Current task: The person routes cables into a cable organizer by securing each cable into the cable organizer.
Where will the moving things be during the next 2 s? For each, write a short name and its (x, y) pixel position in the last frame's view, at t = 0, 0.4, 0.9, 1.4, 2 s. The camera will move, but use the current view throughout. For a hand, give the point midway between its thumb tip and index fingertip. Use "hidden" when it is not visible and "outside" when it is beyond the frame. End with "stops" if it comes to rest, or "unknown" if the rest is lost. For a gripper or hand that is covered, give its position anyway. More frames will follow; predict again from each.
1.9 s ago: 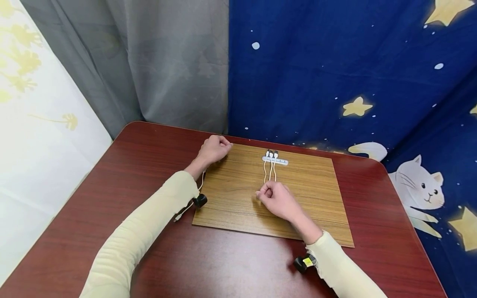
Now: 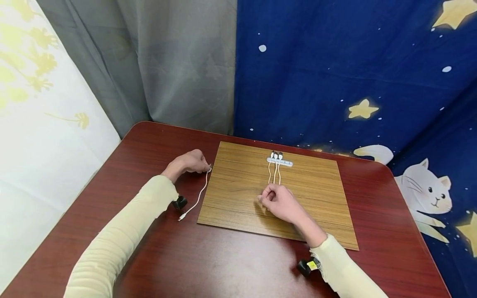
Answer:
short white USB cable: (200, 194) (196, 186) (203, 166) (216, 151) (232, 149)
left hand: (199, 170) (197, 161) (201, 142) (209, 128) (225, 127)
right hand: (257, 200) (257, 200) (254, 198) (250, 195) (237, 184)

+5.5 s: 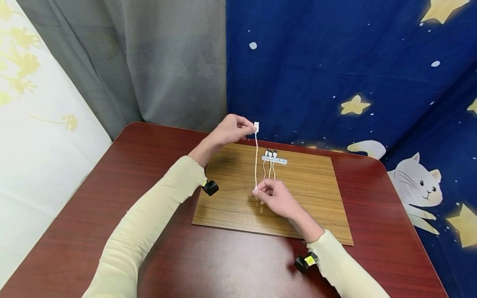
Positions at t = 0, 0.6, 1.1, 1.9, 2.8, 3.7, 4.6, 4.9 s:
short white USB cable: (256, 157) (262, 158) (266, 159) (271, 161) (277, 164) (284, 168) stops
left hand: (249, 130) (256, 131) (260, 131) (265, 132) (271, 137) (280, 142) (279, 146) (278, 146)
right hand: (251, 195) (255, 195) (259, 195) (263, 196) (268, 199) (275, 199) stops

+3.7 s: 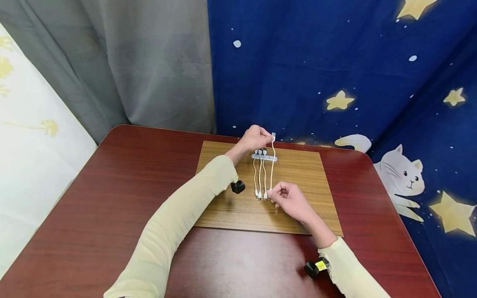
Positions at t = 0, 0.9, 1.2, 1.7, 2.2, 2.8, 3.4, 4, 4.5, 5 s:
short white USB cable: (273, 165) (274, 166) (273, 168) (273, 170) (275, 171) (276, 172) (277, 172) (275, 174) stops
left hand: (268, 139) (268, 143) (267, 144) (267, 149) (269, 150) stops
right hand: (265, 196) (268, 196) (267, 196) (269, 197) (271, 198) (274, 198) (275, 198) (276, 200) (273, 200) (270, 201)

